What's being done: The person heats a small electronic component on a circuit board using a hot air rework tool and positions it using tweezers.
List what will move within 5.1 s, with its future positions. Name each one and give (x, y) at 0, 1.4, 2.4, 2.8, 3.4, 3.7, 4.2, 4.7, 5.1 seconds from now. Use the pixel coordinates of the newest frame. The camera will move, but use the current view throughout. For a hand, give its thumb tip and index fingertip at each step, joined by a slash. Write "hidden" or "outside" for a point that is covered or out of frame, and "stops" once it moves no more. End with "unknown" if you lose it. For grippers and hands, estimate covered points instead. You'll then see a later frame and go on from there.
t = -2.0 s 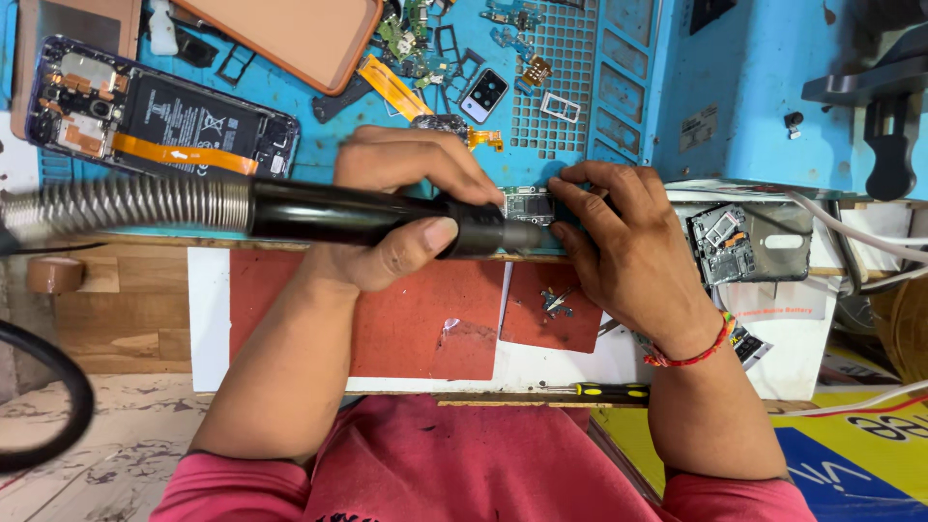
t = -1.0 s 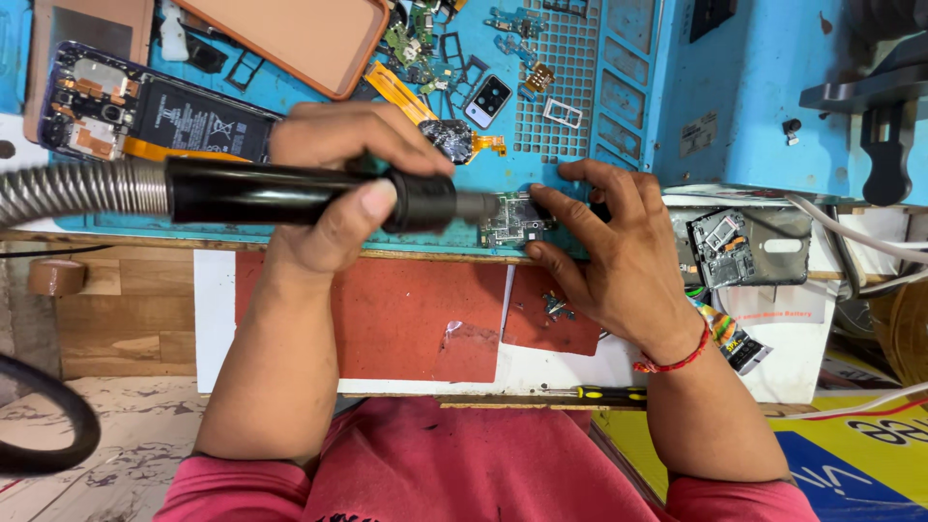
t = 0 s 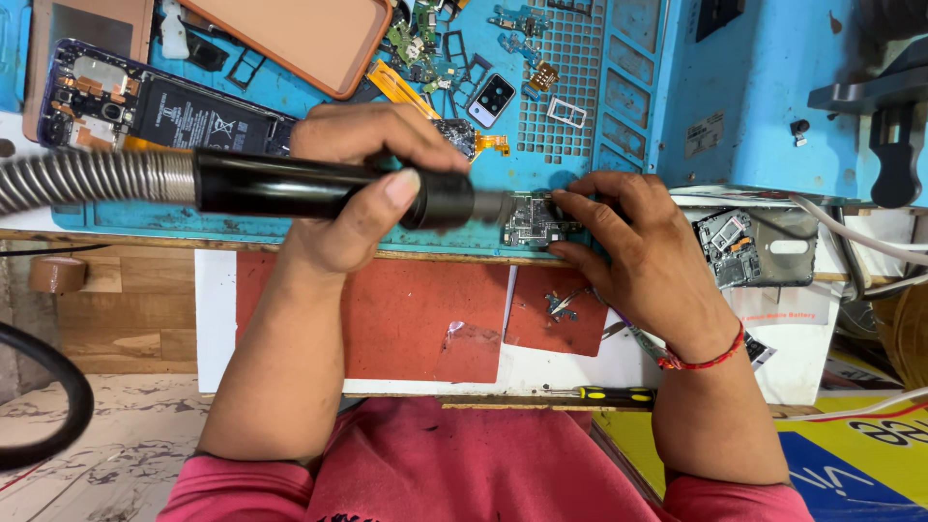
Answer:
black hot air gun with hose: (331, 190) (343, 251) (339, 234) (347, 235) (356, 221) (333, 225) (337, 225) (347, 240) (334, 217)
small phone circuit board: (536, 219) (540, 218) (523, 206) (526, 197) (530, 195) (529, 190) (532, 197) (532, 204) (527, 207)
left hand: (410, 191)/(435, 173) (372, 223)/(407, 203) (374, 209)/(402, 189) (373, 210)/(407, 190) (372, 208)/(405, 187) (360, 200)/(389, 174) (360, 200)/(389, 181) (375, 214)/(403, 195) (354, 194)/(388, 176)
right hand: (561, 250)/(560, 196) (560, 247)/(563, 192) (548, 235)/(547, 185) (555, 223)/(555, 174) (553, 224)/(561, 164) (553, 224)/(561, 163) (550, 231)/(556, 175) (549, 236)/(561, 173) (543, 236)/(554, 174)

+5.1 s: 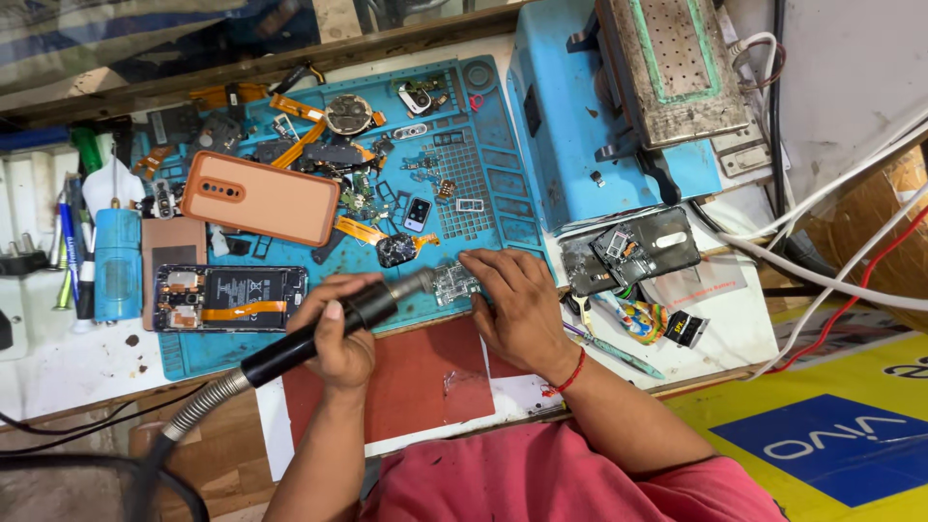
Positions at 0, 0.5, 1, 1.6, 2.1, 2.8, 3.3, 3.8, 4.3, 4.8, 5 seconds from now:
black hot air gun with hose: (328, 329) (343, 329) (351, 334) (351, 328) (359, 333) (345, 317) (351, 318) (355, 330) (365, 329) (360, 324) (350, 319)
left hand: (336, 310)/(359, 291) (355, 304)/(378, 292) (363, 311)/(386, 295) (361, 306)/(383, 290) (372, 312)/(392, 293) (355, 304)/(374, 282) (367, 297)/(383, 277) (373, 305)/(389, 286) (381, 307)/(396, 288) (377, 305)/(391, 285) (367, 301)/(385, 282)

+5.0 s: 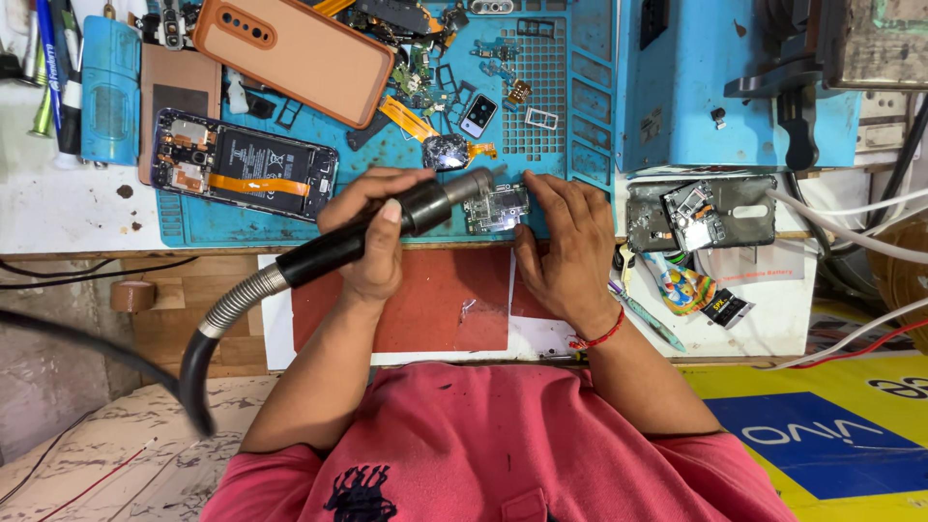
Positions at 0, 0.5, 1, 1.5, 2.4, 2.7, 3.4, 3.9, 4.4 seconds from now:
black hot air gun with hose: (374, 228) (382, 235) (392, 238) (404, 243) (390, 236) (385, 239) (360, 272) (347, 265) (334, 248)
left hand: (399, 211)/(419, 192) (407, 213)/(423, 191) (410, 216)/(430, 196) (432, 228)/(445, 201) (418, 219)/(431, 195) (409, 221)/(423, 198) (383, 256)/(397, 230) (372, 251)/(391, 224) (355, 229)/(378, 206)

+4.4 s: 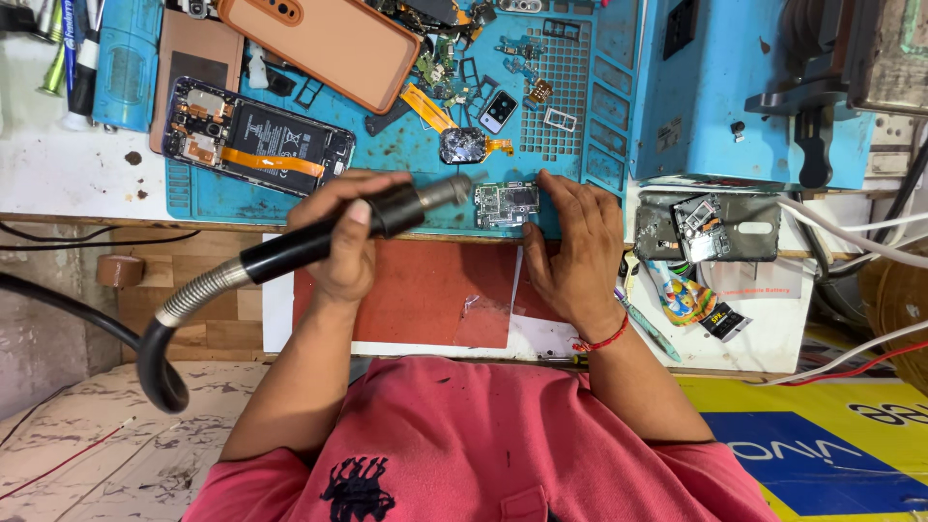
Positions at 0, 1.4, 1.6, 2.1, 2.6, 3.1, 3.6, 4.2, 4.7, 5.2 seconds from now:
black hot air gun with hose: (345, 231) (354, 230) (360, 240) (391, 243) (388, 240) (395, 236) (393, 222) (396, 225) (389, 215) (395, 230)
left hand: (368, 214)/(391, 192) (375, 216)/(393, 194) (384, 217)/(401, 196) (423, 220)/(438, 201) (418, 221)/(434, 199) (427, 223)/(443, 193) (426, 215)/(439, 184) (425, 216)/(439, 182) (414, 210)/(427, 180) (421, 218)/(436, 187)

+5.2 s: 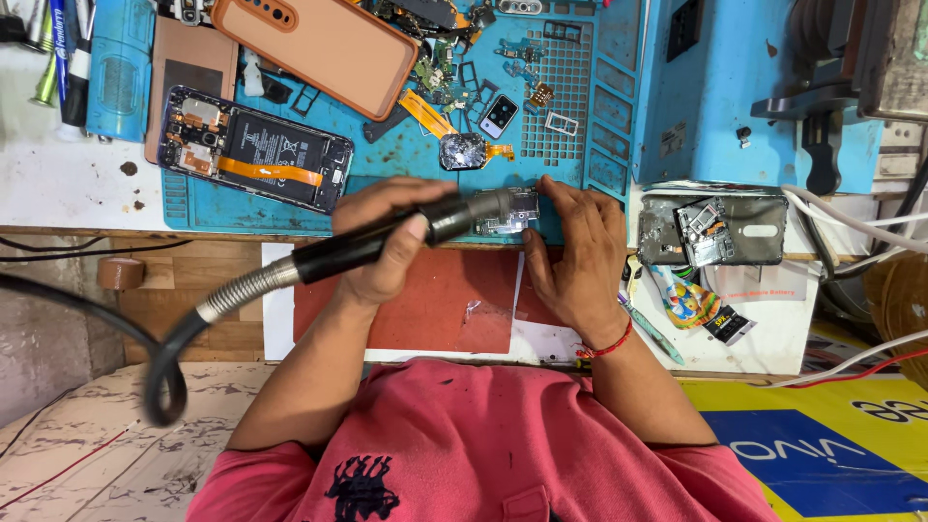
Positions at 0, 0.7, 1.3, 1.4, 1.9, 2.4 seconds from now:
left hand: (421, 222)/(435, 191) (439, 233)/(452, 202) (437, 233)/(450, 199) (428, 222)/(441, 187) (437, 230)/(448, 196) (437, 233)/(451, 201)

